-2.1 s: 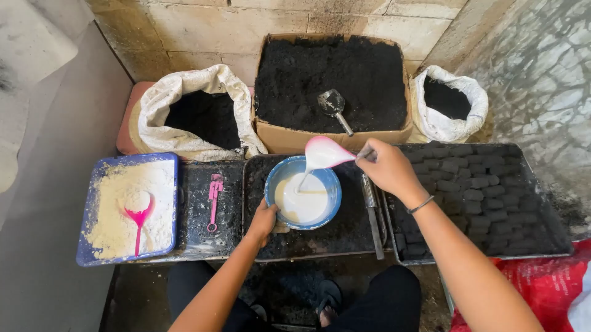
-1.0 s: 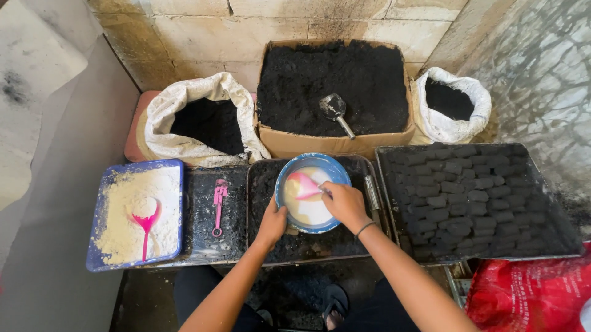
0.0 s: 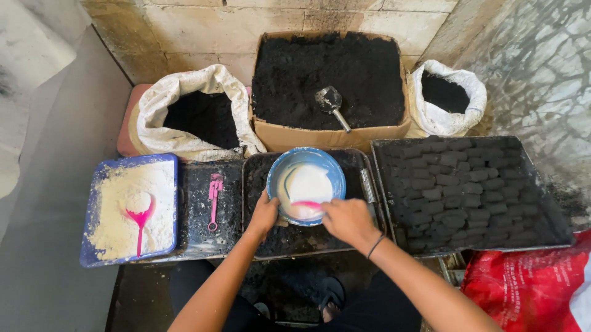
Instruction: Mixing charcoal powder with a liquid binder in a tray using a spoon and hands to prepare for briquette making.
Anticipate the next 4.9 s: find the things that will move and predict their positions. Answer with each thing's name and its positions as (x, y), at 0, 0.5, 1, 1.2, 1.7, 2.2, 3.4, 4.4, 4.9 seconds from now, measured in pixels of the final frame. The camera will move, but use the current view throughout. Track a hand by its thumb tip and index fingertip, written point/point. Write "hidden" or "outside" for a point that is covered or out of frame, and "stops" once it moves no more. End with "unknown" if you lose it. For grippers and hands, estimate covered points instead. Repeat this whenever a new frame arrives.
pink mixing spoon: (310, 205) (327, 190) (313, 203) (307, 199) (319, 169) (320, 149) (308, 184) (295, 189) (317, 170)
left hand: (283, 199)/(273, 181) (285, 201)/(275, 179) (279, 199)/(271, 178) (285, 197)/(273, 177) (274, 202)/(265, 189) (271, 204)/(262, 190) (281, 204)/(270, 183) (281, 203)/(274, 184) (284, 206)/(274, 186)
right hand: (323, 216)/(323, 212) (344, 197)/(345, 196) (328, 213)/(328, 212) (328, 208)/(329, 208) (343, 178)/(342, 178) (346, 157)/(350, 155) (327, 200)/(321, 193) (314, 206)/(307, 202) (337, 185)/(330, 180)

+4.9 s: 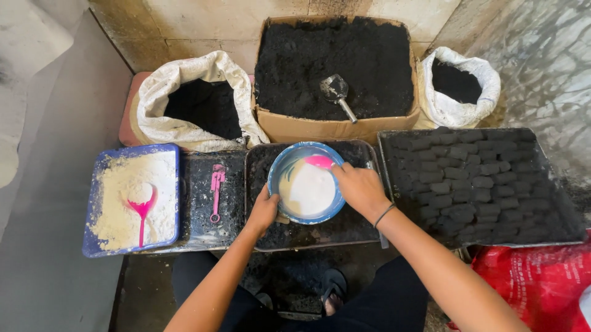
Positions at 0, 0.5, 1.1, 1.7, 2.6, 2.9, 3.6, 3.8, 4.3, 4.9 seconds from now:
pink mixing spoon: (322, 162) (319, 197) (312, 188) (330, 152) (315, 185) (331, 167) (320, 199) (316, 200) (318, 176) (325, 142)
right hand: (342, 178)/(335, 172) (341, 205)/(342, 205) (337, 200)/(335, 198) (364, 163)/(362, 161) (340, 201)/(340, 200) (354, 184)/(355, 184) (341, 209)/(341, 209) (336, 210)/(336, 210) (347, 187)/(347, 186) (362, 159)/(363, 152)

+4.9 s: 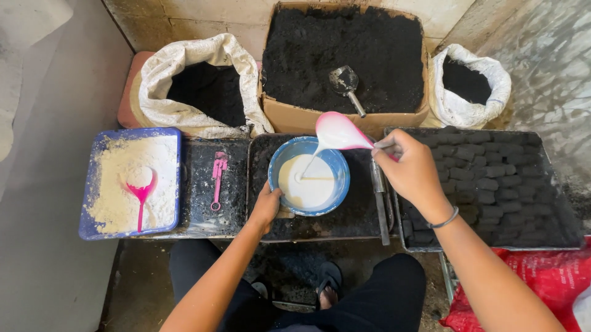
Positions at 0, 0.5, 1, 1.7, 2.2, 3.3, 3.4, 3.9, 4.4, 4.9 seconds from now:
blue plastic bowl: (308, 176) (310, 175) (310, 166) (279, 140) (237, 152) (216, 166) stops
pink mixing spoon: (343, 134) (321, 164) (336, 154) (242, 142) stops
left hand: (287, 193)/(276, 176) (283, 190)/(273, 174) (288, 182)/(276, 156) (261, 162)/(249, 149) (223, 174)/(212, 168) (287, 186)/(270, 169) (294, 184)/(274, 164) (308, 178)/(303, 162) (302, 229)/(285, 179) (298, 197)/(292, 171)
right hand: (375, 153)/(376, 147) (345, 187)/(346, 185) (356, 170)/(357, 171) (376, 151)/(363, 151) (324, 185)/(339, 167) (334, 145)/(337, 134) (323, 149)/(330, 134) (312, 175)/(313, 159) (331, 228)/(343, 179) (326, 200)/(330, 168)

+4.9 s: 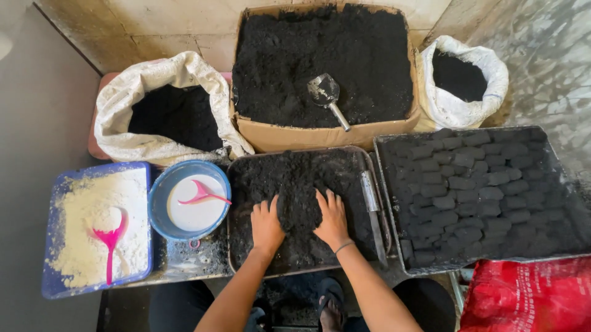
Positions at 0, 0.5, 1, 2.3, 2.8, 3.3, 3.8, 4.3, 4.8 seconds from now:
left hand: (285, 223)/(275, 196) (292, 219)/(284, 188) (302, 175)/(289, 163) (274, 193)/(259, 174) (282, 178)/(280, 166) (302, 226)/(292, 195) (289, 211)/(281, 186) (295, 232)/(295, 208) (299, 241)/(282, 201)
right hand: (314, 225)/(316, 191) (310, 219)/(304, 183) (308, 189)/(316, 167) (285, 159)/(291, 144) (283, 176)/(281, 166) (295, 236)/(292, 198) (313, 212)/(311, 181) (308, 226)/(304, 207) (301, 233)/(303, 206)

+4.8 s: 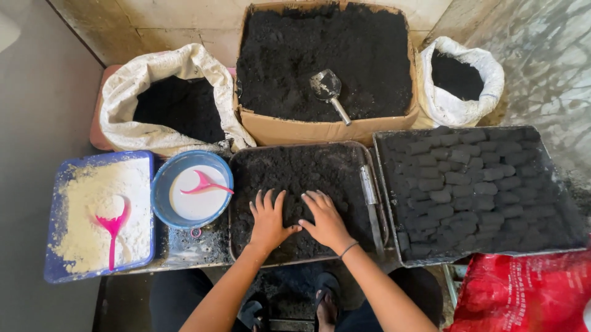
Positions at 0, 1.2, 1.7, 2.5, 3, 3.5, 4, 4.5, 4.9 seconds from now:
blue plastic bowl: (192, 189) (192, 189) (192, 189) (192, 189) (192, 191) (226, 177) (273, 174) stops
pink mixing spoon: (204, 183) (204, 183) (204, 183) (204, 183) (204, 183) (204, 183) (279, 169) (293, 188) (280, 197)
left hand: (299, 231)/(283, 192) (293, 238)/(287, 211) (292, 242)/(287, 201) (225, 212)/(223, 220) (197, 214)/(191, 222) (223, 206)/(218, 207) (259, 205)/(243, 193) (251, 210)/(230, 187) (251, 207)/(230, 185)
right hand: (301, 223)/(303, 196) (294, 227)/(296, 210) (285, 227)/(289, 206) (292, 223)/(291, 208) (282, 225)/(290, 202) (296, 191)/(297, 179) (319, 177)/(318, 175) (327, 200)/(316, 192) (309, 203)/(301, 194)

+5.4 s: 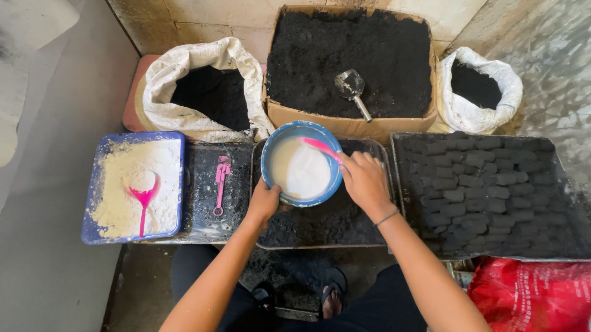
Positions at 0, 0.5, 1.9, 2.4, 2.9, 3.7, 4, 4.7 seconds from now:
blue plastic bowl: (302, 163) (297, 161) (302, 163) (302, 163) (300, 164) (295, 163) (270, 151) (245, 151)
pink mixing spoon: (321, 148) (305, 170) (309, 180) (297, 182) (321, 163) (321, 158) (335, 155) (334, 168)
left hand: (290, 188)/(274, 170) (277, 184)/(263, 169) (279, 187)/(264, 165) (288, 188)/(267, 168) (281, 189)/(268, 175) (277, 189)/(267, 181) (256, 179)/(248, 171) (234, 180)/(223, 173)
right hand: (342, 167)/(338, 157) (334, 190)/(329, 183) (334, 190)/(331, 189) (329, 193)/(326, 197) (362, 171)/(358, 172) (379, 157)/(371, 162) (396, 157)/(387, 160) (401, 168)/(395, 168)

